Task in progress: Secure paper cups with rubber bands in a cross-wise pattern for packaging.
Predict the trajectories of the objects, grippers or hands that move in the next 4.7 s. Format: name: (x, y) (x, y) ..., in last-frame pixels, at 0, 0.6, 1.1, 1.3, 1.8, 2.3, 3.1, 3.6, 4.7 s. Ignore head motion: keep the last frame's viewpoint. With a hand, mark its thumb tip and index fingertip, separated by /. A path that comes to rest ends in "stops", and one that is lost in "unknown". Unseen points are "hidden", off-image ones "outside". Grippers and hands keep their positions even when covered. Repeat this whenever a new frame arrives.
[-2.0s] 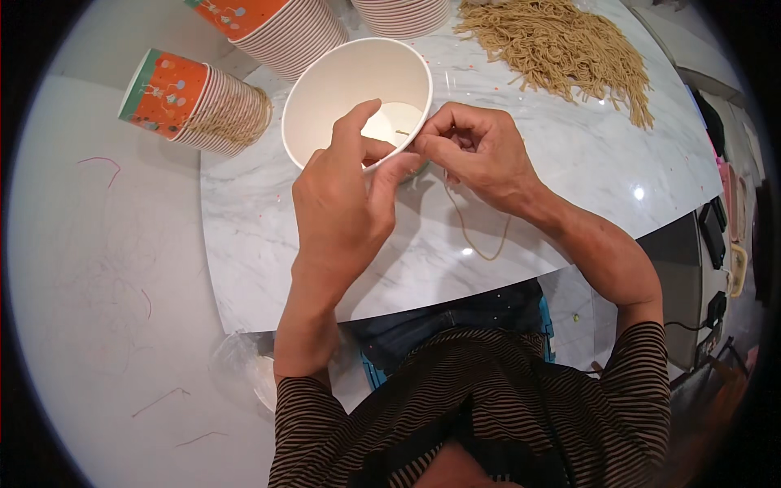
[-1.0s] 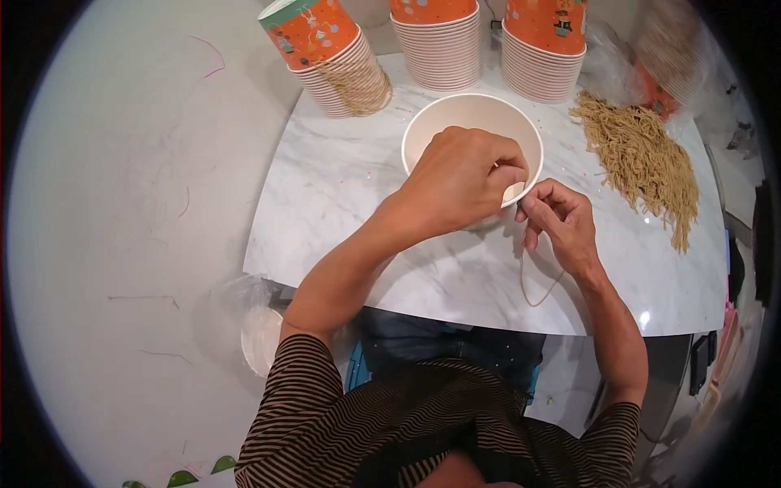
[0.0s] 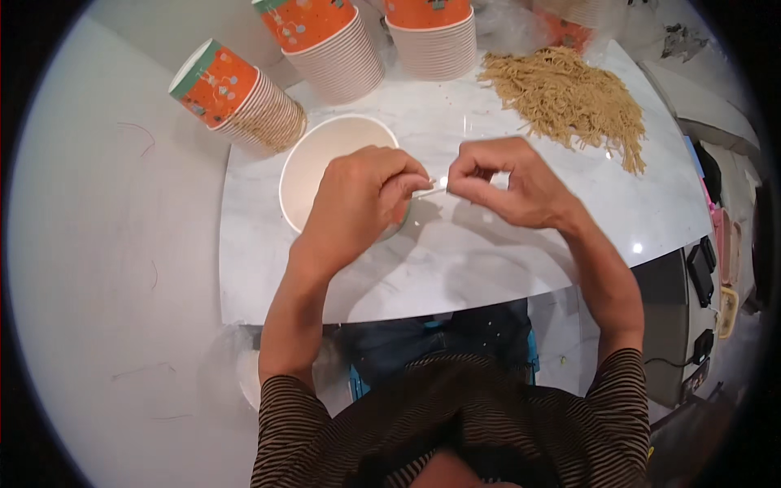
piece of tan twine: (437, 189) (422, 163) (420, 169) (415, 181) (416, 183) (416, 190) (412, 189) stops
left hand: (409, 182)/(410, 177) (405, 173)/(405, 183) (405, 170)/(403, 180) (402, 167)/(404, 168) (408, 191)/(407, 160) (410, 198)/(414, 176) (401, 190)/(406, 187) (401, 184)/(397, 180) (399, 190)/(406, 178)
right hand: (457, 187)/(457, 188) (446, 187)/(430, 180) (425, 192)/(422, 190) (427, 190)/(423, 192) (421, 195)/(430, 205) (424, 196)/(427, 205) (417, 192)/(415, 196) (417, 193)/(415, 190) (422, 193)/(418, 188)

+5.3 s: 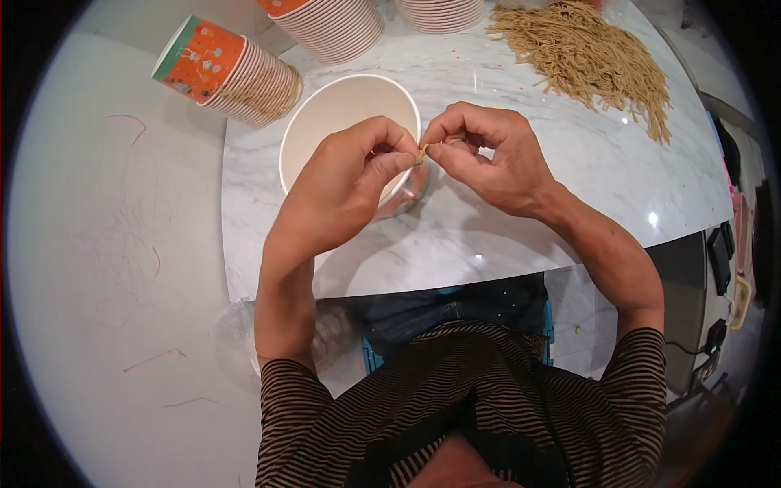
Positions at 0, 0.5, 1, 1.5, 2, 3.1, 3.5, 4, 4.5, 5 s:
white and orange paper bucket: (353, 144) (357, 149) (356, 148) (347, 152) (349, 153) (340, 159) (335, 160) (339, 154) (331, 161) (330, 161)
piece of tan twine: (422, 151) (425, 150) (426, 149) (421, 144) (422, 144) (419, 143) (419, 144) (426, 133) (453, 130) (478, 148)
left hand: (405, 157)/(406, 159) (417, 155)/(417, 161) (416, 151)/(417, 157) (408, 144)/(410, 146) (405, 143)/(406, 133) (381, 147)/(387, 135) (373, 152)/(379, 134) (381, 166)/(393, 151) (407, 170)/(403, 144) (450, 168)/(450, 150)
right hand: (434, 151)/(428, 144) (433, 146)/(429, 147) (436, 154)/(431, 140) (435, 152)/(423, 144) (438, 147)/(432, 144) (444, 140)/(439, 142) (441, 137)/(441, 140) (451, 125)/(446, 128) (466, 98)/(453, 102) (481, 112)/(460, 96)

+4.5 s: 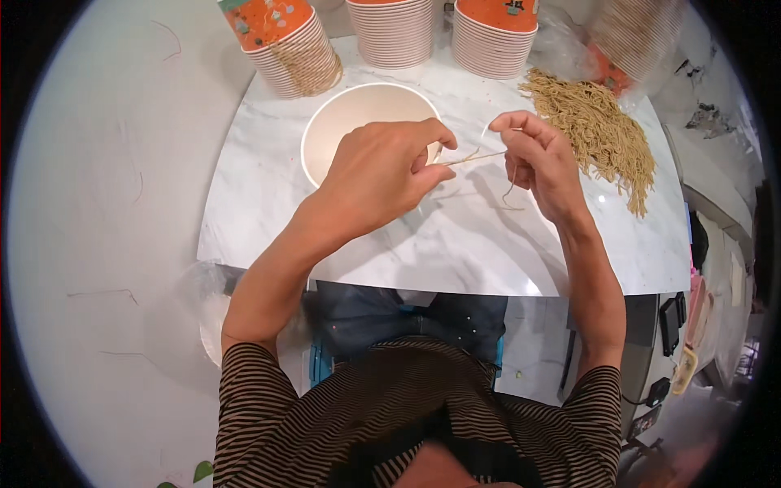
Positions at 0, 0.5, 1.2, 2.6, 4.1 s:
white and orange paper bucket: (372, 146) (372, 147) (372, 147) (380, 145) (419, 154)
piece of tan twine: (486, 156) (508, 174) (511, 185) (435, 177) (506, 203)
left hand: (439, 176)/(441, 153) (478, 184)/(485, 169) (472, 188)/(473, 179) (429, 189)/(439, 156) (330, 148)/(350, 128)
right hand: (503, 135)/(490, 134) (521, 147)/(505, 131) (529, 166)/(513, 147) (442, 199)/(445, 182) (561, 212)/(558, 217)

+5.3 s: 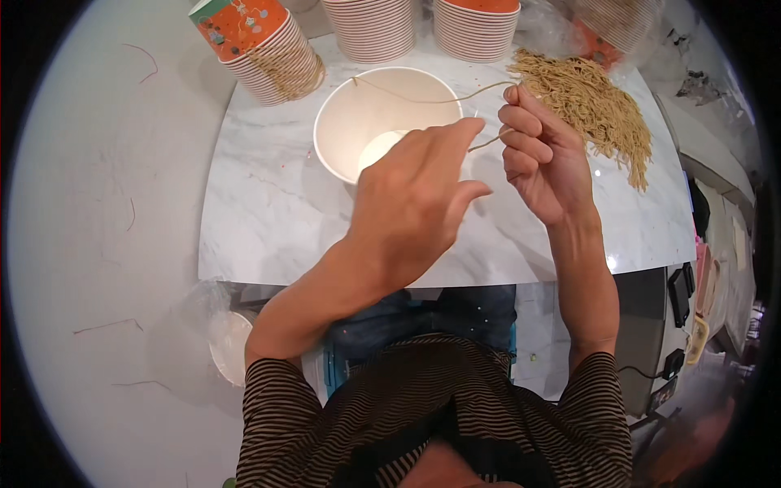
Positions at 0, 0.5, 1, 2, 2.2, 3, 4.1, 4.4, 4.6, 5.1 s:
white and orange paper bucket: (389, 131) (389, 131) (389, 131) (386, 136) (386, 136) (388, 140) (373, 152) (367, 151) (361, 155) (372, 153)
piece of tan twine: (461, 99) (439, 105) (457, 127) (448, 125) (447, 125) (447, 127) (427, 138) (416, 140) (407, 152) (421, 153)
left hand: (468, 188)/(473, 140) (467, 177)/(471, 176) (453, 232)/(452, 233) (401, 196)/(404, 161) (401, 196)/(405, 161) (408, 202)/(409, 166) (379, 148)/(386, 157) (393, 144)/(401, 152) (391, 152)/(396, 150) (405, 165)/(408, 145)
right hand: (526, 90)/(508, 92) (518, 136)/(503, 118) (460, 238)/(451, 212) (452, 202)/(454, 204) (448, 198)/(451, 202) (439, 196)/(444, 198) (450, 188)/(449, 161) (428, 191)/(421, 155) (420, 199)/(412, 154) (426, 175)/(429, 175)

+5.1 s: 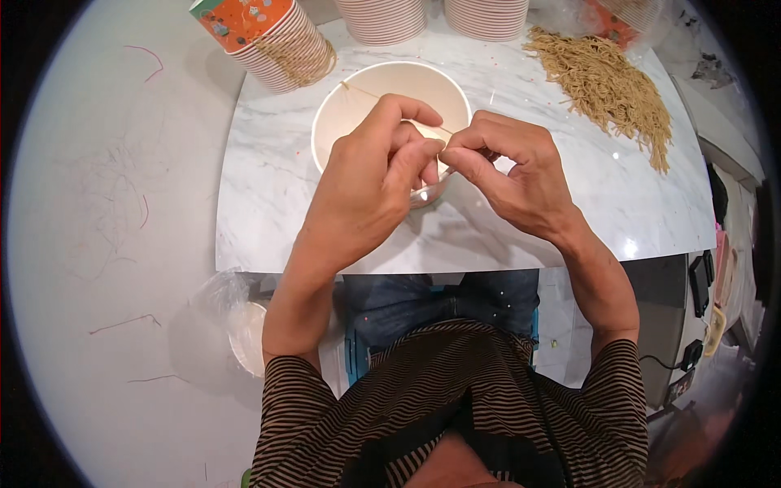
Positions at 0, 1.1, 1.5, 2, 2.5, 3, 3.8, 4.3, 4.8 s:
white and orange paper bucket: (392, 133) (392, 130) (395, 118) (413, 106) (407, 100) (396, 98) (400, 94) (417, 97) (406, 111)
piece of tan twine: (444, 132) (435, 95) (438, 92) (458, 91) (456, 91) (443, 94) (418, 93) (437, 101) (429, 100)
left hand: (427, 144)/(429, 123) (436, 162)/(436, 164) (435, 137)/(430, 143) (449, 128)/(442, 133) (434, 125)/(429, 118) (434, 147)/(432, 97) (423, 139)/(435, 126) (416, 149)/(429, 139) (419, 153)/(431, 145)
right hand: (450, 155)/(452, 155) (479, 136)/(467, 135) (456, 157)/(452, 131) (466, 138)/(470, 126) (467, 138)/(469, 130) (458, 149)/(456, 140) (455, 148)/(446, 110) (455, 155)/(459, 147) (446, 159)/(444, 131)

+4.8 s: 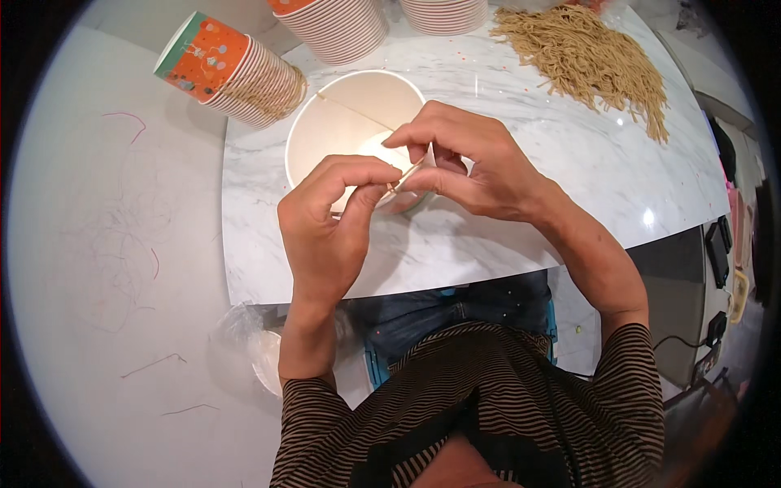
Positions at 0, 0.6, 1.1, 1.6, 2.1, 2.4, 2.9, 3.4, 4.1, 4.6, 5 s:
white and orange paper bucket: (360, 142) (361, 144) (358, 144) (342, 149) (353, 146) (352, 142) (356, 145) (352, 144) (357, 141) stops
piece of tan twine: (381, 124) (388, 129) (378, 136) (362, 146) (372, 138) (368, 134) (372, 137) (388, 130) (392, 120) (396, 115) (397, 112)
left hand: (381, 180)/(390, 171) (385, 180)/(364, 158) (382, 174)/(360, 162) (381, 175)/(369, 171) (381, 175)/(380, 165) (378, 175)/(378, 171) (387, 172)/(387, 178) (383, 178)/(384, 184) (396, 165)/(394, 165) (400, 169)/(397, 150) (391, 169)/(389, 147)
right hand: (411, 180)/(402, 154) (413, 179)/(413, 172) (412, 179)/(416, 168) (413, 182)/(416, 169) (413, 173)/(417, 164) (411, 173)/(415, 165) (426, 163)/(414, 159) (446, 176)/(414, 178) (426, 165)/(416, 157) (431, 157)/(426, 153) (438, 151)/(431, 148)

